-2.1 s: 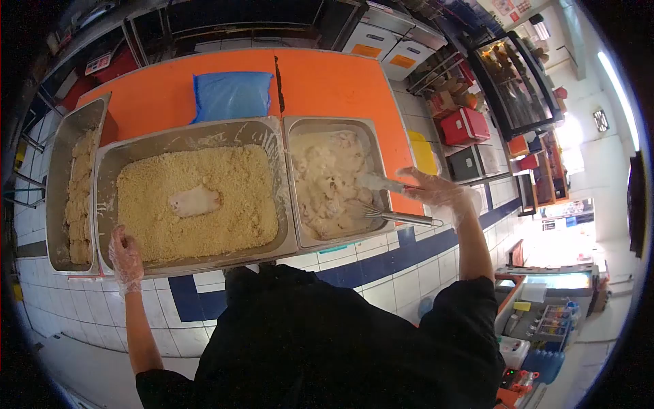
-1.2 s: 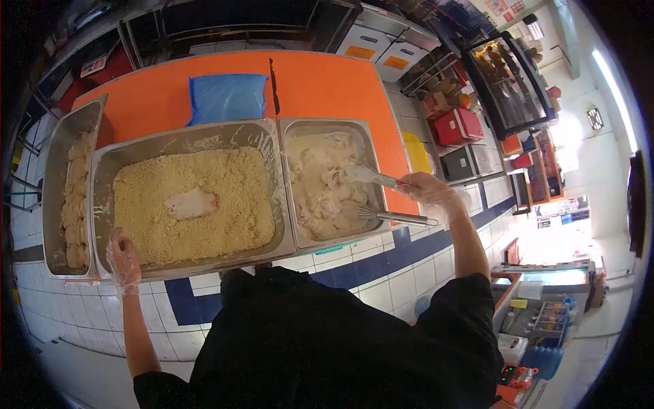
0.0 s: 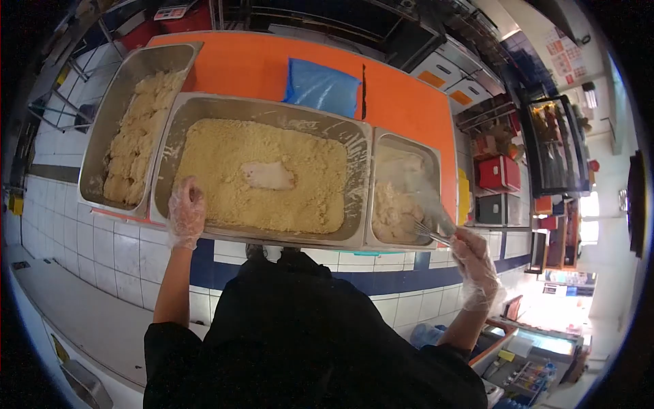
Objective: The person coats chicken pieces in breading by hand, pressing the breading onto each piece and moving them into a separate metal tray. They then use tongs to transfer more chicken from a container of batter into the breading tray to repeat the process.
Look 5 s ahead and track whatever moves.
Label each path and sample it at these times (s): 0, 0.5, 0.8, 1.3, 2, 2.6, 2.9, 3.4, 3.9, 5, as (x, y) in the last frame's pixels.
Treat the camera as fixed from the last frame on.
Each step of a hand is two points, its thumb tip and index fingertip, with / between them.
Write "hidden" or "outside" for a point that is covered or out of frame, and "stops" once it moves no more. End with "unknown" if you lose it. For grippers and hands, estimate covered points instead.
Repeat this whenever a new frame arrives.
metal tongs with red grip: (440, 217) (447, 202) (437, 176) (438, 179) (441, 188) (433, 173) (432, 178) (463, 202) (432, 186) (446, 199)
small battered chicken piece: (415, 184) (280, 204) stops
right hand: (455, 238)/(452, 234) (452, 217)/(453, 208) (441, 187)/(444, 185) (448, 191)/(454, 195) (444, 209)/(446, 203) (438, 185)/(443, 183) (441, 192)/(444, 187) (470, 215)/(471, 211) (433, 200)/(438, 198) (455, 217)/(455, 220)

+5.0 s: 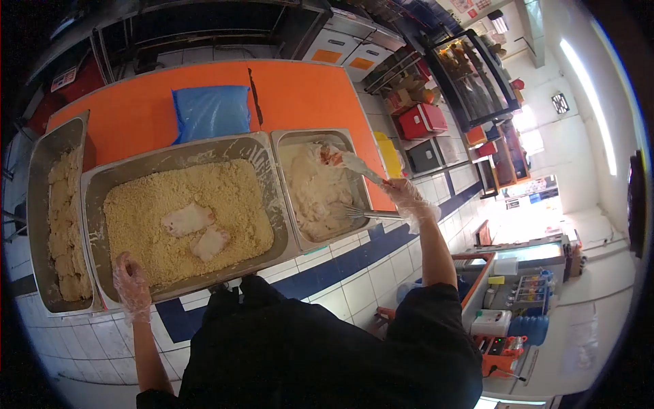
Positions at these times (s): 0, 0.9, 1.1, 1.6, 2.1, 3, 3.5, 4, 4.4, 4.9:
metal tongs with red grip: (368, 174) (348, 177) (353, 173) (348, 155) (366, 158) (354, 200) (359, 192) (353, 205) (342, 200) (275, 205)
battered chicken piece with red spots: (330, 155) (323, 157) (327, 155) (330, 149) (336, 136) (321, 183) (335, 169) (329, 184) (293, 168) (185, 250)
right hand: (383, 188)/(385, 190) (357, 197)/(360, 189) (358, 188)/(361, 184) (356, 162)/(363, 163) (379, 170)/(381, 178) (366, 214)/(366, 214) (370, 208)/(375, 210) (367, 218)/(366, 216) (360, 218)/(355, 212) (300, 224)/(295, 211)

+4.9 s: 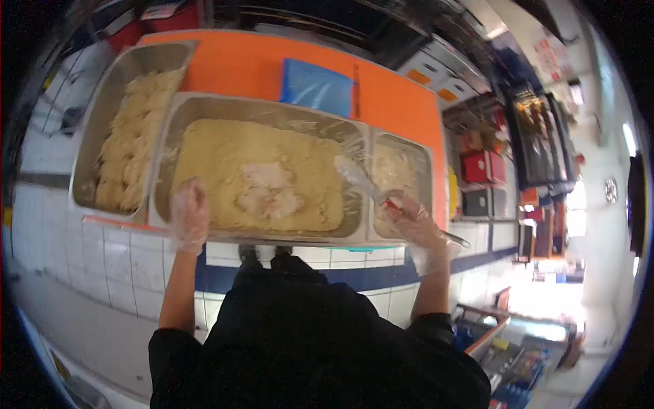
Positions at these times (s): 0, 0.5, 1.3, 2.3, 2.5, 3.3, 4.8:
metal tongs with red grip: (370, 187) (426, 173) (427, 182) (438, 198) (441, 201) (453, 203) (409, 209)
large battered chicken piece: hidden hidden (394, 162) (401, 168) (399, 171) (410, 168) (392, 178)
right hand: (387, 211)/(384, 199) (429, 185)/(433, 187) (438, 200)/(439, 194) (450, 211)/(448, 218) (452, 217)/(451, 221) (462, 218)/(460, 222) (431, 219)/(432, 217)

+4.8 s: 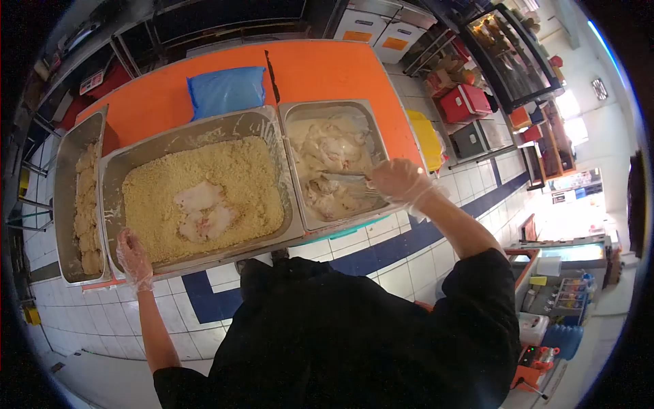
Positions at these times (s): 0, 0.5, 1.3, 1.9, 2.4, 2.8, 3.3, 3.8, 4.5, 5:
metal tongs with red grip: (349, 179) (365, 196) (355, 179) (358, 196) (349, 184) (394, 178) (347, 202) (373, 189) (240, 179) (346, 178)
reddish battered chicken piece: hidden hidden hidden hidden (328, 178) (353, 177) (323, 192) (349, 183) (216, 170) (166, 217)
right hand: (380, 182)/(383, 178) (396, 204)/(394, 195) (382, 191)/(382, 186) (385, 210)/(386, 203) (374, 199)/(381, 195) (423, 191)/(426, 190) (369, 212)/(370, 211) (396, 201)/(397, 202) (272, 194)/(278, 183) (365, 187)/(367, 179)

